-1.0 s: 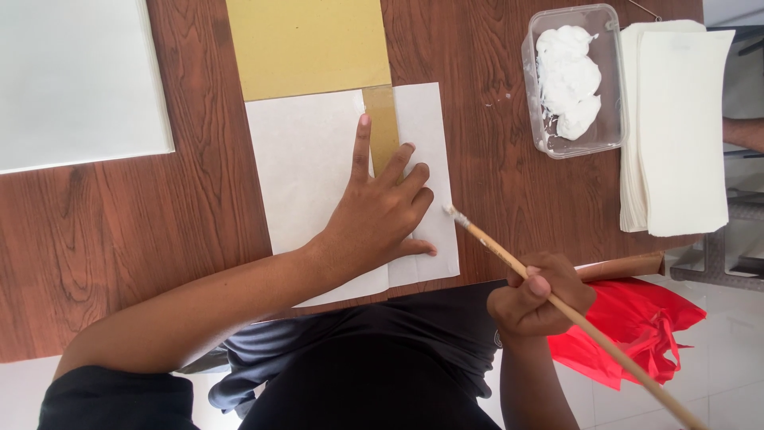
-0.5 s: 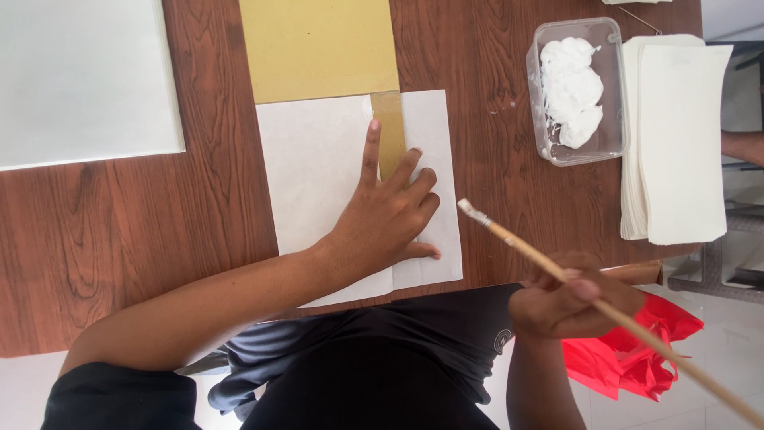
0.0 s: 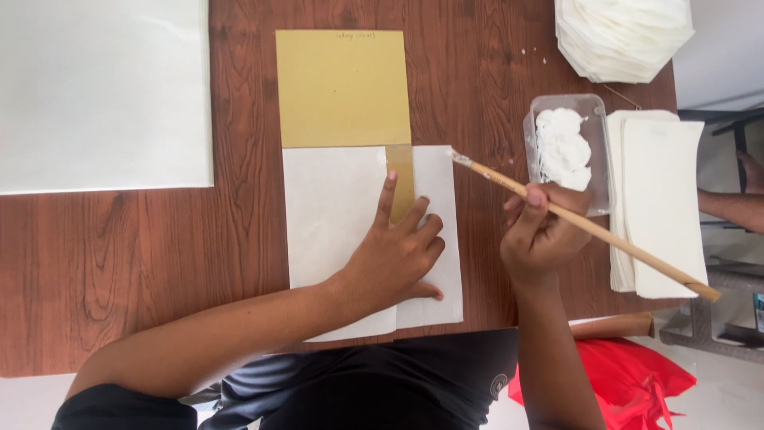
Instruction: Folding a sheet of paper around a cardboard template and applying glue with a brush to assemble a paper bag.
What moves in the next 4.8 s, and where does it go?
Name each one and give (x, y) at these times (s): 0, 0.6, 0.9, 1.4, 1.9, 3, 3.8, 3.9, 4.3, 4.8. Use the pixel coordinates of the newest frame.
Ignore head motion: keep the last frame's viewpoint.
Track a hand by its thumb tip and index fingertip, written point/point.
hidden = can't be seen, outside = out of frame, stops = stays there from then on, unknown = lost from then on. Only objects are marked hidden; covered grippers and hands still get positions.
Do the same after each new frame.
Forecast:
wooden-handled glue brush: (578, 221) (574, 227) (569, 222) (568, 228) (559, 228) (499, 239) (505, 251) (502, 249) (512, 266) (532, 269)
left hand: (439, 297)/(431, 243) (439, 296)/(434, 245) (440, 298)/(438, 245) (440, 297)/(439, 244) (440, 296)/(439, 243) (439, 297)/(446, 235) stops
right hand: (542, 189)/(530, 188) (543, 196)/(531, 197) (538, 193)/(529, 194) (540, 198)/(526, 196) (539, 190)/(535, 209) (481, 223)/(485, 210) (493, 230)/(496, 222) (489, 224)/(490, 219) (495, 235)/(492, 232) (511, 234)/(507, 230)

